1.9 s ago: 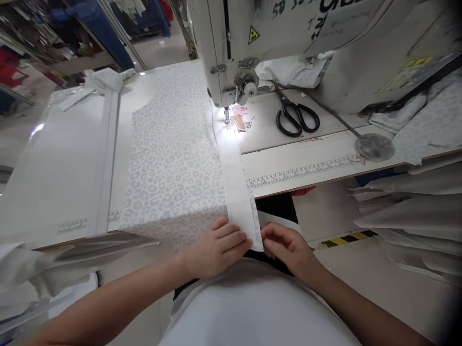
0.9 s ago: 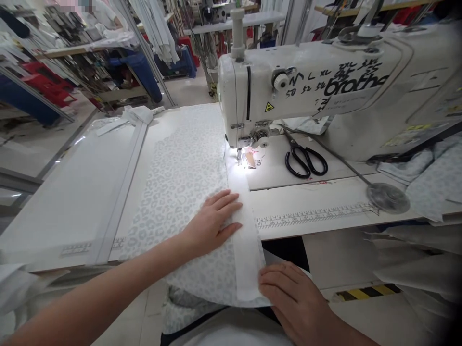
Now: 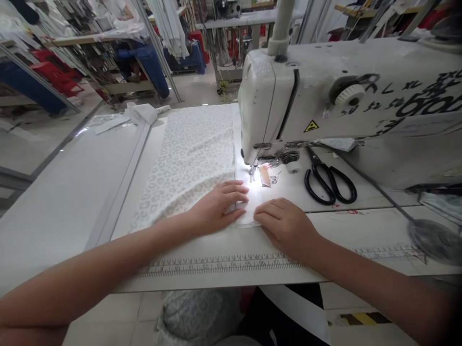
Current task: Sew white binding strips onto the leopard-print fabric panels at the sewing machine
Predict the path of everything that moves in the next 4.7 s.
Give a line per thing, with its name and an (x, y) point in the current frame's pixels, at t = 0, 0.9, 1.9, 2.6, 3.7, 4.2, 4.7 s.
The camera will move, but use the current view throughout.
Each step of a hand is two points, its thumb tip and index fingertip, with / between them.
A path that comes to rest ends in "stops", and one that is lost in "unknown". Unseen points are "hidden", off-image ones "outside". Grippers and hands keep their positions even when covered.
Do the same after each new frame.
leopard-print fabric panel with white binding: (202, 163) (194, 150) (200, 239) (205, 230) (199, 224) (133, 301) (116, 306)
black scissors: (325, 177) (325, 177) (325, 177) (325, 177) (329, 179) outside outside
left hand: (245, 210)/(249, 204) (244, 177)/(244, 173) (248, 208)/(253, 189) (242, 205)/(253, 187) (240, 164)/(242, 162) outside outside
right hand: (264, 216)/(255, 224) (260, 195)/(253, 185) (270, 203)/(263, 195) (263, 205)/(256, 189) (331, 194)/(342, 188) outside/(292, 345) outside

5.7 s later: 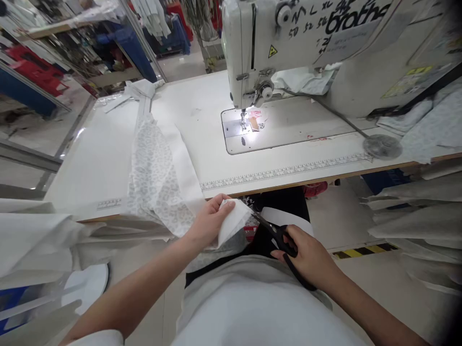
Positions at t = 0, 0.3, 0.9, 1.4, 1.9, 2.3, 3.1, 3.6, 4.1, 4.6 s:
leopard-print fabric panel with white binding: (167, 183) (166, 181) (169, 184) (174, 178) (168, 169) (164, 176) (176, 194) (184, 214) (186, 219) (196, 219)
black scissors: (280, 238) (274, 238) (271, 235) (298, 157) (320, 122) stops
left hand: (236, 200)/(231, 206) (235, 199)/(231, 204) (246, 205)/(239, 214) (230, 155)/(230, 149) (219, 162)/(227, 157) (250, 187)/(247, 183) (243, 212)/(240, 207) (234, 228)/(245, 232) (230, 239)/(234, 242) (226, 264)/(223, 260)
right hand: (274, 247)/(289, 246) (268, 245)/(282, 244) (261, 242)/(275, 245) (296, 173)/(306, 165) (248, 213)/(229, 201) (256, 179)/(256, 180) (259, 199)/(265, 219) (259, 244)/(240, 247) (240, 228)/(236, 231) (256, 220)/(249, 223)

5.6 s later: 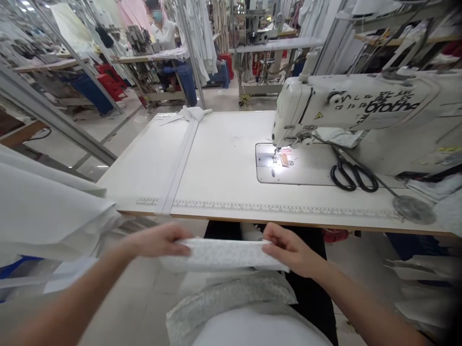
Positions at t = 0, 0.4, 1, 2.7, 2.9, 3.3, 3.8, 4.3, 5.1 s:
leopard-print fabric panel with white binding: (224, 258) (231, 201) (240, 197) (245, 204) (242, 203) (240, 200) (239, 201) (237, 199) (238, 195)
left hand: (188, 252)/(178, 255) (243, 162)/(240, 142) (272, 176)/(276, 163) (270, 165)/(268, 169) (269, 165)/(267, 170) (272, 164)/(270, 169) (272, 165)/(268, 168) (277, 178)/(279, 172) (276, 170)/(279, 161)
right hand: (262, 245)/(270, 247) (254, 253)/(250, 250) (292, 243)/(288, 234) unknown

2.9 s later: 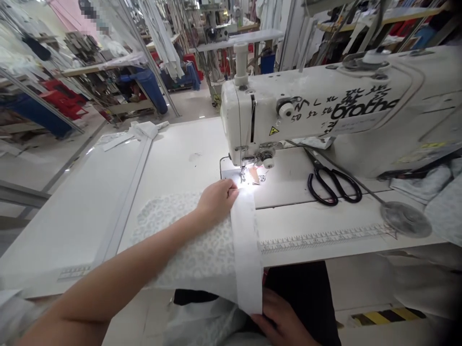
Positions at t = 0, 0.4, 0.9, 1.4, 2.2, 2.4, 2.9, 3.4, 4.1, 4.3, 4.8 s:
leopard-print fabric panel with white binding: (209, 248) (206, 245) (205, 245) (203, 242) (204, 237) (204, 235) (199, 231) (207, 224) (206, 223) (203, 227) (195, 220)
left hand: (236, 192)/(234, 197) (239, 190)/(238, 195) (239, 190)/(237, 194) (247, 208)/(249, 197) (245, 196)/(248, 183) (244, 204)/(246, 191) (239, 180)/(240, 172) (199, 205)/(194, 187) (201, 195)/(198, 180) (221, 215)/(223, 199) (242, 236)/(243, 210)
right hand: (253, 316)/(247, 320) (253, 310)/(244, 308) (251, 311)/(243, 308) (250, 307)/(247, 310) (255, 287)/(245, 284) (254, 294)/(244, 289) (252, 288)/(245, 293) (266, 305)/(269, 317) (267, 313)/(261, 309) (269, 318)/(254, 315) (261, 284)/(250, 292)

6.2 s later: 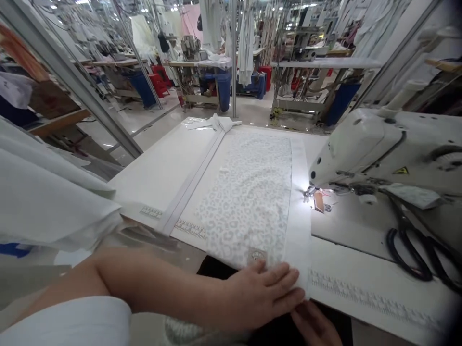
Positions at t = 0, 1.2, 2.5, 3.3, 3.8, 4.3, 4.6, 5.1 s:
leopard-print fabric panel with white binding: (253, 202) (273, 210) (266, 207) (267, 190) (270, 177) (270, 166) stops
left hand: (281, 312)/(303, 295) (300, 337)/(314, 340) (269, 242)/(272, 217) (299, 249)/(307, 232) (299, 234)/(311, 225) (298, 205)/(308, 207) (299, 197)/(307, 198) (298, 195)/(306, 195)
right hand: (295, 309)/(288, 290) (307, 341)/outside (320, 342)/(308, 342) (323, 275)/(308, 276) (319, 227)/(308, 231) (316, 210)/(307, 210) (314, 212)/(308, 202) (320, 211)/(311, 203)

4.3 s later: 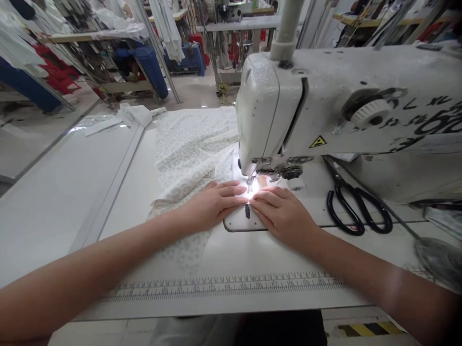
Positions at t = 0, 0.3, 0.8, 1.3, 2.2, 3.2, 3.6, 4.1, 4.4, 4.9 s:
leopard-print fabric panel with white binding: (195, 168) (195, 165) (196, 163) (197, 162) (195, 166) (86, 222) (128, 192) (134, 188) (134, 187) (138, 187)
left hand: (238, 206)/(251, 203) (239, 195)/(249, 190) (237, 193)/(248, 188) (237, 192)/(248, 187) (239, 172)/(246, 172) (211, 190)/(209, 171) (231, 169)/(231, 160) (242, 204)/(250, 197) (240, 200)/(250, 192) (239, 207)/(253, 203)
right hand: (257, 207)/(250, 207) (257, 207)/(250, 196) (262, 205)/(253, 198) (263, 206)/(254, 198) (262, 206)/(253, 200) (205, 283)/(212, 233) (249, 231)/(249, 203) (253, 232)/(252, 202) stops

